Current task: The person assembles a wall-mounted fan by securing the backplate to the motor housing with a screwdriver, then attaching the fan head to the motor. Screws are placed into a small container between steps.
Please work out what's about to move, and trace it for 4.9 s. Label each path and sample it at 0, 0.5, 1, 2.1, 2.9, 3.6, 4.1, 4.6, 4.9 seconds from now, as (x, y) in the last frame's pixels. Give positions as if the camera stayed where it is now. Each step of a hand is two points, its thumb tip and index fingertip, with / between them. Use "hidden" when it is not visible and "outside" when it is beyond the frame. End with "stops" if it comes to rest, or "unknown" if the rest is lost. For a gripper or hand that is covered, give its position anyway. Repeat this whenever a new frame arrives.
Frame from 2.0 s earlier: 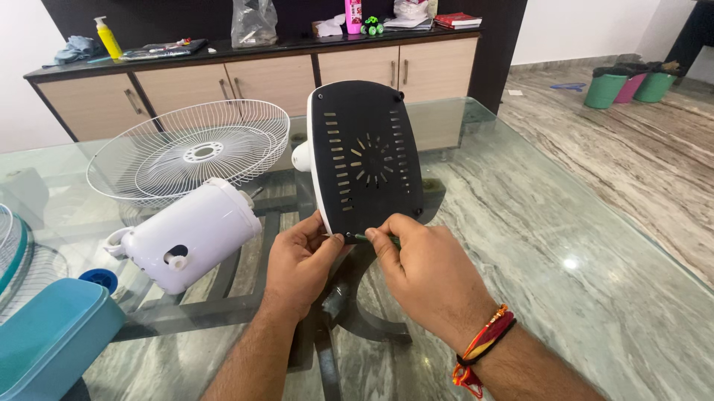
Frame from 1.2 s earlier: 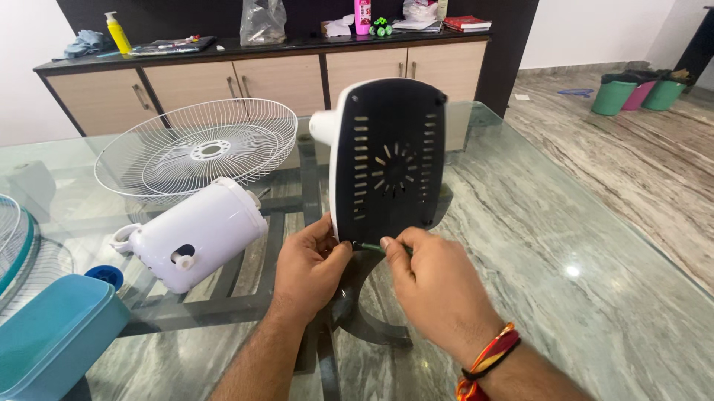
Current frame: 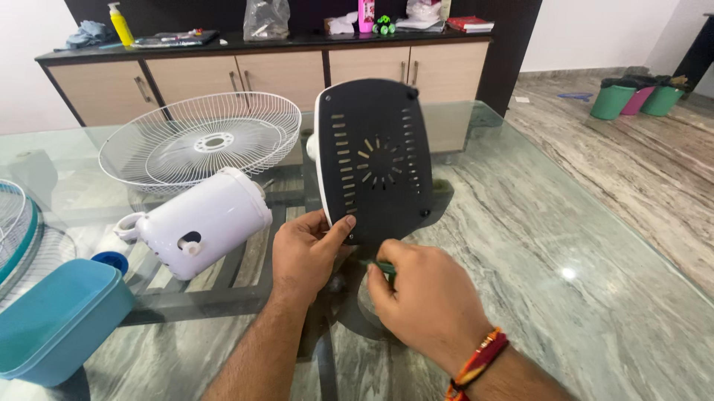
green screwdriver: (382, 266) (388, 249) (389, 245) (391, 247) (380, 256) (370, 250) (365, 249) (369, 251) (359, 249)
left hand: (350, 218)/(351, 217) (350, 217)/(351, 219) (349, 216)/(351, 217) (353, 218)/(351, 219) (353, 217)/(351, 223) (350, 217)/(349, 223) (346, 221)/(344, 233) stops
right hand: (375, 271)/(384, 272) (383, 255)/(393, 254) (382, 251)/(392, 259) (384, 249)/(393, 258) (379, 265)/(394, 268) (369, 263)/(391, 257) (373, 245)/(371, 271) (369, 258)/(382, 259) (370, 262)/(388, 276)

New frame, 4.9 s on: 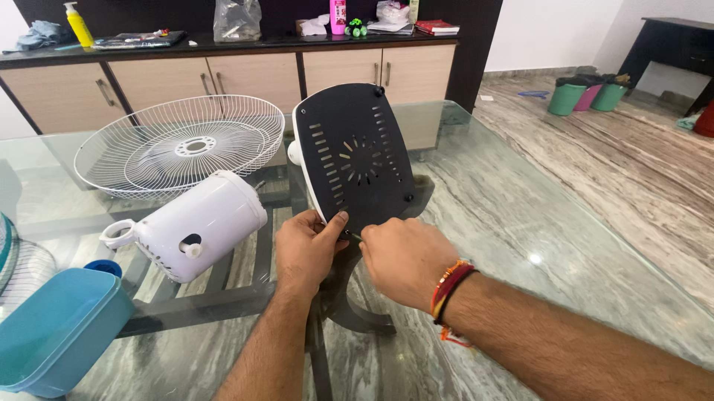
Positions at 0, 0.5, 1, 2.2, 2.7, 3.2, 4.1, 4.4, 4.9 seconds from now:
green screwdriver: (358, 237) (371, 240) (358, 235) (359, 236) (378, 241) (391, 237) (434, 213) (439, 210) (441, 206)
left hand: (342, 214)/(341, 224) (342, 213)/(341, 223) (342, 212)/(340, 224) (342, 212)/(340, 226) (342, 213)/(340, 225) (343, 226)/(335, 224) (318, 205)/(325, 201) (304, 204)/(310, 194) (304, 203)/(302, 192)
right hand: (370, 249)/(386, 260) (376, 233)/(369, 248) (367, 244)/(377, 255) (366, 236)/(357, 252) (379, 229)/(366, 247) (383, 241)/(382, 250) (432, 218)/(430, 210) (433, 208)/(432, 185) (423, 210)/(435, 176)

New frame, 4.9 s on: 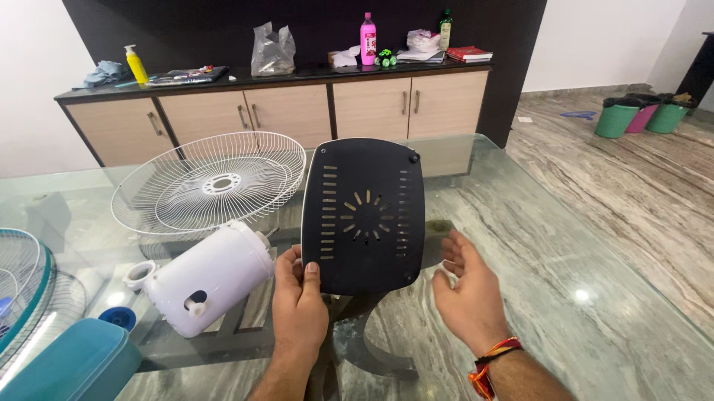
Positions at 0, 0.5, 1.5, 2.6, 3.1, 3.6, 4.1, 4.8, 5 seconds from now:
white fan stand with black base plate: (363, 215) (372, 214) (372, 227) (406, 209) (429, 193) (429, 191) (446, 206) (450, 210) (450, 213)
green screwdriver: (457, 271) (458, 268) (169, 358) (157, 398) stops
left hand: (311, 262)/(311, 248) (328, 265)/(312, 243) outside (387, 287)/(373, 278) (348, 281)/(343, 264) (349, 285)/(332, 254) (367, 296)/(316, 238) (283, 255)/(263, 225) (239, 313)/(209, 240)
right hand: (439, 273)/(454, 233) (448, 270)/(457, 243) (373, 324)/(375, 307) (397, 278)/(459, 228) (467, 272)/(476, 226) (452, 253)/(469, 217) (493, 265)/(557, 227) (424, 265)/(441, 249) (424, 267)/(429, 245)

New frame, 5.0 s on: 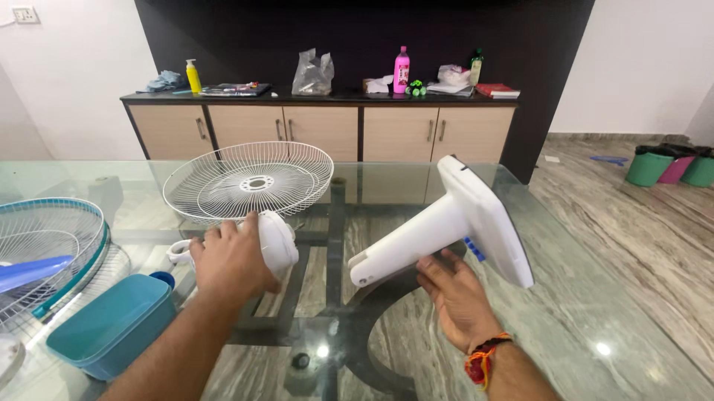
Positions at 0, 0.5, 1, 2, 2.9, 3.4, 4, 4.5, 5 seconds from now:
white fan stand with black base plate: (457, 218) (465, 218) (463, 217) (476, 229) (474, 228) (493, 232) (502, 230) (497, 227) (495, 232)
white fan motor housing: (252, 252) (276, 284) (292, 275) (286, 264) (279, 265) (289, 266) (298, 269) stops
left hand: (268, 277)/(252, 214) (252, 272)/(280, 228) (303, 296)/(317, 251) (332, 268)/(335, 277) (331, 270)/(333, 263) (345, 276)/(350, 267) (356, 276)/(363, 269) (362, 276)/(371, 267) (359, 272)/(374, 264)
right hand: (428, 261)/(436, 247) (432, 261)/(442, 241) (425, 259)/(433, 242) (438, 258)/(430, 250) (433, 257)/(434, 247) (443, 248)/(448, 239) (458, 242)/(457, 235) (449, 237)/(447, 233) (436, 239)/(443, 235)

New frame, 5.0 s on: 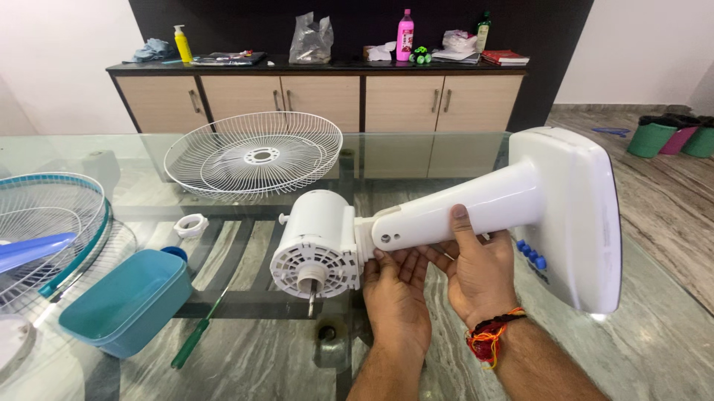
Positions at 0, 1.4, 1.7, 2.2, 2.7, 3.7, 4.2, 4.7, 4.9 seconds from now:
white fan stand with black base plate: (524, 200) (527, 189) (526, 187) (533, 191) (534, 189) (530, 185) stops
light blue plastic container: (126, 302) (126, 302) (126, 302) (126, 302) (142, 301) (163, 327) (135, 363) stops
left hand: (375, 247)/(390, 238) (378, 253)/(402, 246) (403, 274)/(406, 277) (229, 269)/(228, 261) (128, 311)/(124, 299) (192, 314)/(199, 286) (200, 309)/(210, 301) (207, 314)/(212, 295) (202, 309)/(209, 292)
right hand: (459, 210)/(464, 206) (435, 237)/(441, 220) (434, 239)/(442, 223) (433, 243)/(435, 231) (438, 244)/(444, 230) stops

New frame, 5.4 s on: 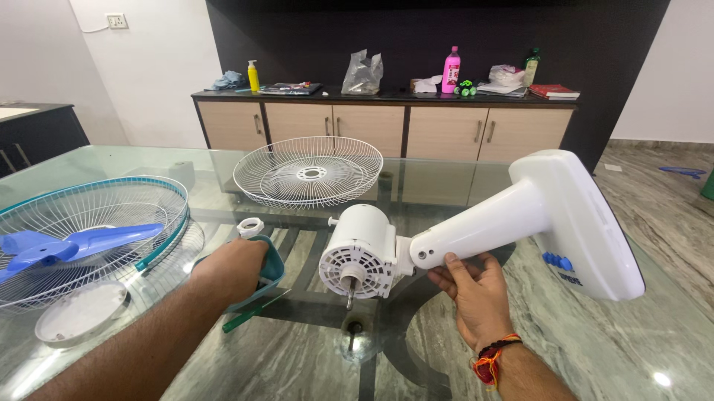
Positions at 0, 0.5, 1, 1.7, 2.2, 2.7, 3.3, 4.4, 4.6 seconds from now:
white fan stand with black base plate: (535, 211) (537, 208) (535, 210) (533, 209) (536, 208) (531, 205) (532, 209) (512, 206) (514, 206)
small metal bolt: hidden hidden hidden (344, 236) (422, 253) (426, 254) (430, 255) (420, 263) (420, 263)
left hand: (250, 280)/(260, 261) (243, 272)/(259, 264) (240, 278)/(254, 263) (340, 245)/(348, 229) (422, 265)/(420, 248) (433, 262)/(429, 250) (434, 264)/(420, 244) (298, 286)/(301, 260) (284, 306)/(288, 287)
right hand: (451, 257)/(463, 247) (453, 257)/(463, 246) (454, 259)/(463, 248) (452, 257)/(462, 247) (453, 253)/(461, 244) (448, 256)/(459, 246) (446, 257)/(455, 246) (443, 265)/(459, 260) (444, 267)/(456, 266)

